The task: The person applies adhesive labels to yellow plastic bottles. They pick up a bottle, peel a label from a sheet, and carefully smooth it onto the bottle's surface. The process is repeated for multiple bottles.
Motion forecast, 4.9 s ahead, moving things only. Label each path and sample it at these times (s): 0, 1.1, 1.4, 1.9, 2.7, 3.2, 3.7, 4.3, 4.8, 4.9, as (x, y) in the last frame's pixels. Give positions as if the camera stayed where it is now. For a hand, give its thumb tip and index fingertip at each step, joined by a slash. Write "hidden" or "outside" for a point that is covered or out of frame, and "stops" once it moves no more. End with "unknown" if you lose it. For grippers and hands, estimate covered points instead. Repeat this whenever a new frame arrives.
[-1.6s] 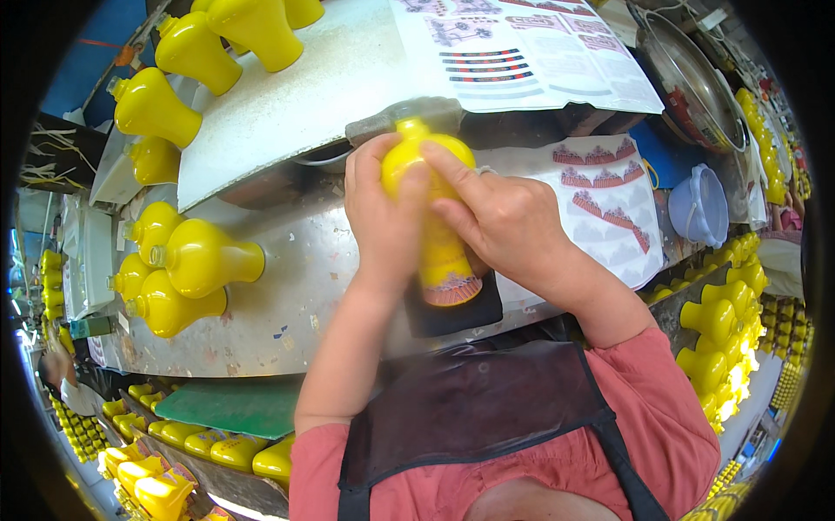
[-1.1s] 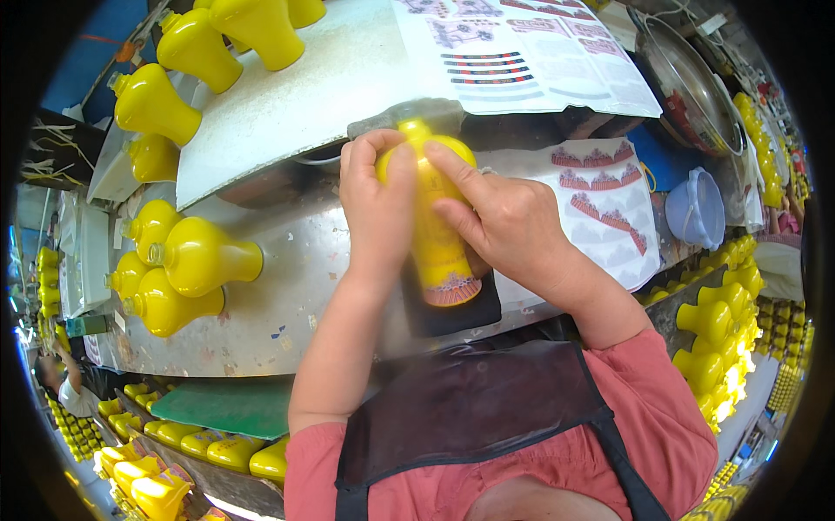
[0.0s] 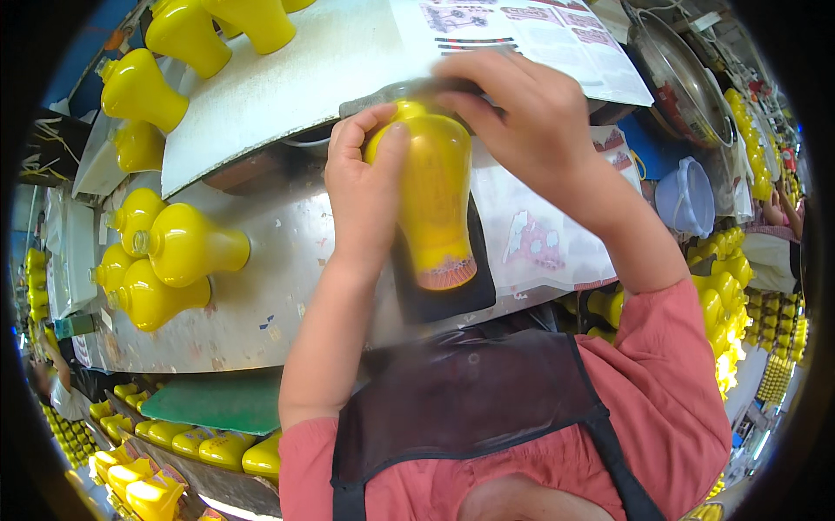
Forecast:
brown scraper card: (450, 89) (492, 252) (486, 268) (488, 266) (495, 267) (452, 179) (429, 107) (422, 242) (430, 200) (432, 192)
left hand: (394, 126)/(390, 113) (404, 219)/(352, 171) (403, 219)/(353, 169) (408, 216)/(355, 167) (406, 212)/(356, 167) (426, 222)/(356, 164) (404, 141)/(382, 125) (378, 120)/(392, 115) (405, 134)/(393, 113) (415, 140)/(392, 116)
right hand: (455, 113)/(445, 92) (471, 196)/(460, 167) (447, 215)/(442, 163) (441, 219)/(438, 163) (446, 223)/(440, 166) (459, 179)/(465, 151) (438, 99)/(432, 73) (459, 237)/(440, 225) (426, 312)/(422, 306) (436, 278)/(426, 268)

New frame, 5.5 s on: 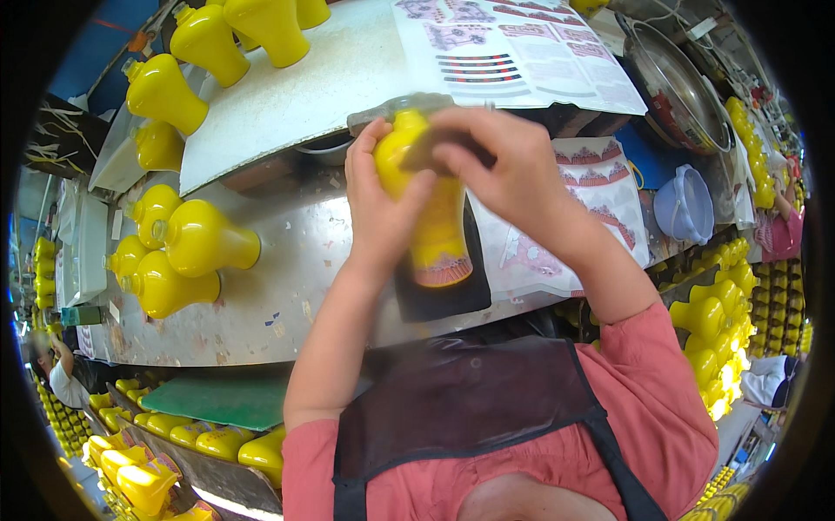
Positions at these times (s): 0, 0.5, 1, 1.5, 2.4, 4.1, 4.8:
yellow vase-shaped bottle: (432, 208) (433, 210) (433, 198) (428, 177) (429, 194) (419, 192) (419, 192)
brown scraper card: (437, 147) (403, 134) (437, 104) (447, 143) (462, 210) (536, 210) hidden
left hand: (416, 172)/(383, 126) (434, 176)/(372, 118) (408, 134)/(394, 117) (395, 132)/(404, 121) (416, 189)/(371, 138) (344, 168)/(384, 152) (401, 191)/(359, 161)
right hand: (450, 145)/(445, 118) (404, 117)/(393, 99) (447, 116)/(441, 94) (440, 267)/(421, 261) (472, 217)/(479, 196) (548, 187)/(533, 182) (546, 285)/(553, 254)

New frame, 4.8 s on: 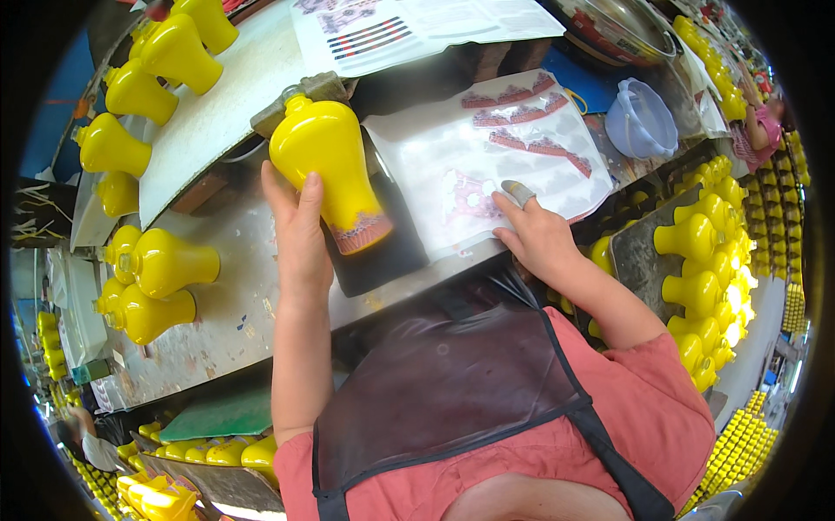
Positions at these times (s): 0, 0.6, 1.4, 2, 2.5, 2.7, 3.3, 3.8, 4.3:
brown scraper card: hidden hidden (521, 257) (483, 210) (425, 165) (399, 154) (390, 158) (418, 192) (420, 221)
purple floral decal: (470, 198) (473, 212) (454, 244) (388, 168) (337, 175) (336, 165) (344, 164) (344, 162) (336, 168)
left hand: (310, 172)/(278, 157) (305, 205)/(257, 178) (436, 234)/(428, 228) (301, 174)/(270, 153) (287, 167)/(278, 147) (320, 179)/(279, 153) (344, 181)/(282, 161) (337, 171)/(279, 128) (334, 185)/(281, 133)
right hand: (501, 233)/(500, 200) (508, 253)/(501, 227) (453, 197)/(434, 181) (413, 151)/(409, 143) (330, 139)/(334, 129) (320, 134)/(323, 122) (311, 109)/(331, 97) (352, 147)/(352, 106) (364, 179)/(363, 109)

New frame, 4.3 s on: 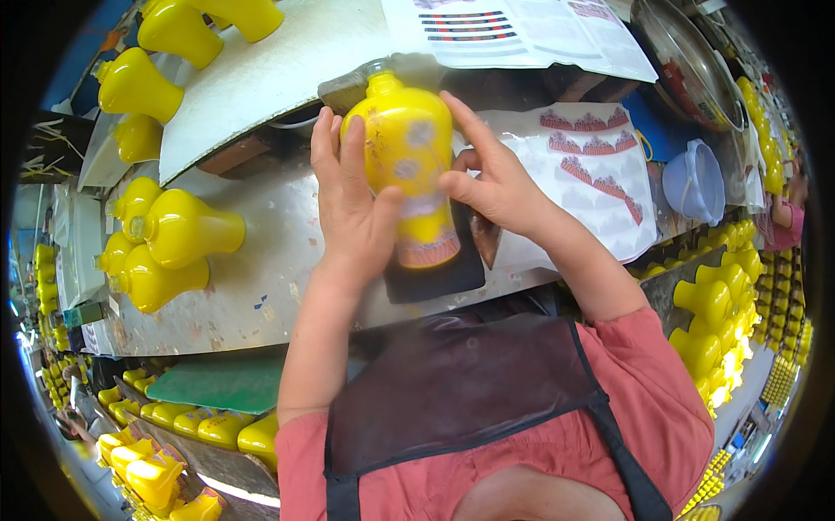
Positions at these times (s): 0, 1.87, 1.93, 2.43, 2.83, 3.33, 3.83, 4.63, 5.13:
brown scraper card: (485, 240) (483, 250) (482, 250) (483, 250) (487, 249) (485, 249) (478, 248) (473, 207) (488, 197)
left hand: (404, 183)/(357, 111) (408, 195)/(357, 132) (407, 196)/(357, 133) (408, 197)/(354, 134) (401, 194)/(356, 134) (396, 188)/(341, 135) (413, 179)/(366, 113) (421, 172)/(354, 111) (428, 172)/(359, 110)
right hand: (437, 182)/(445, 101) (430, 188)/(447, 110) (431, 188)/(448, 110) (432, 189)/(447, 107) (436, 183)/(450, 109) (437, 182)/(452, 108) (430, 185)/(454, 102) (427, 155)/(394, 124) (425, 122)/(409, 89)

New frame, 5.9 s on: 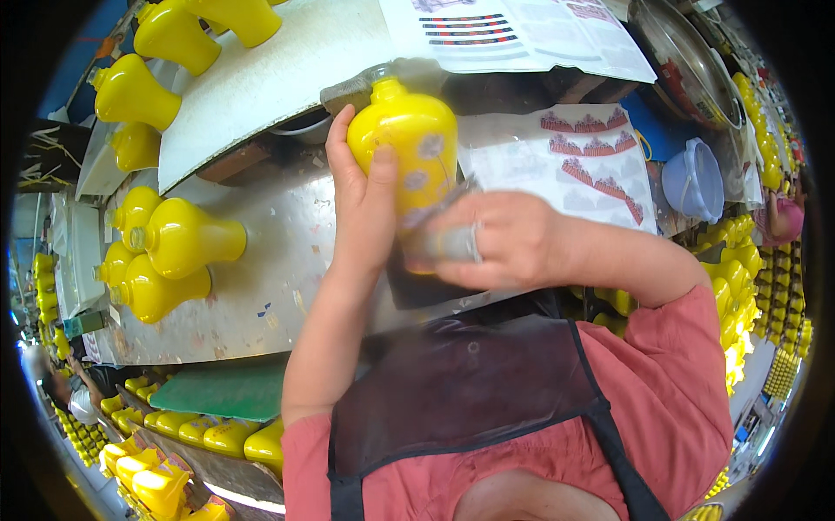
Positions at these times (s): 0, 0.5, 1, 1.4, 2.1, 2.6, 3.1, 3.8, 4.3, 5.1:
yellow vase-shaped bottle: (408, 167) (411, 172) (409, 171) (408, 171) (410, 172) (407, 169) (410, 175) (407, 185) (413, 175) (414, 174)
brown scraper card: (437, 215) (479, 255) (480, 242) (494, 178) (468, 122) (468, 147) (414, 271) (449, 217) (445, 139) (400, 80)
purple floral decal: (417, 169) (408, 169) (406, 169) (403, 170) (407, 168) (422, 165) (438, 170) (438, 172) (439, 173) (431, 170)
left hand: (377, 146)/(348, 112) (417, 187)/(377, 123) (436, 198)/(378, 122) (430, 195)/(326, 133) (369, 168)/(349, 128) (304, 167)/(355, 121) (295, 172)/(352, 125) (304, 168)/(372, 119) (337, 146)/(357, 115) (413, 169)/(331, 118)
right hand: (453, 259)/(443, 261) (439, 192)/(454, 127) (442, 185)/(447, 119) (478, 137)/(460, 119) (472, 155)/(468, 135) (473, 169)/(480, 151) (447, 257)/(435, 256) (471, 246)/(458, 242) (466, 165)/(459, 152) (402, 78)/(384, 57)

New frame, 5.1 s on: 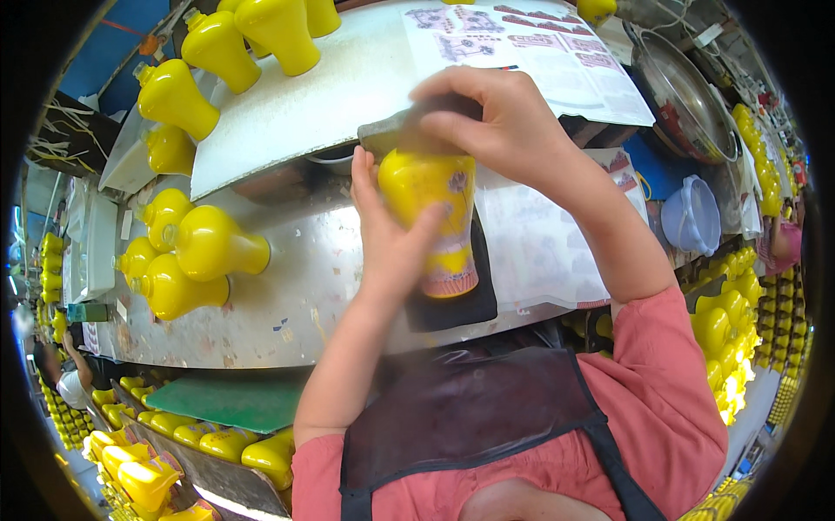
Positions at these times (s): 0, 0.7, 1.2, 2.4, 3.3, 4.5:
brown scraper card: (431, 124) (425, 121) (496, 198) (501, 273) (421, 177) (449, 229)
purple floral decal: (450, 206) (443, 208) (427, 207) (420, 207) (417, 214) (450, 189)
left hand: (435, 203)/(364, 152) (389, 169)/(388, 142) (398, 180)/(371, 147) (441, 231)/(364, 164) (457, 228)/(366, 169) (356, 186)/(381, 154)
right hand: (432, 122)/(418, 103) (432, 124)/(422, 109) (504, 174)/(488, 169) (460, 234)/(465, 156) (449, 178)/(440, 155) (457, 223)/(446, 197)

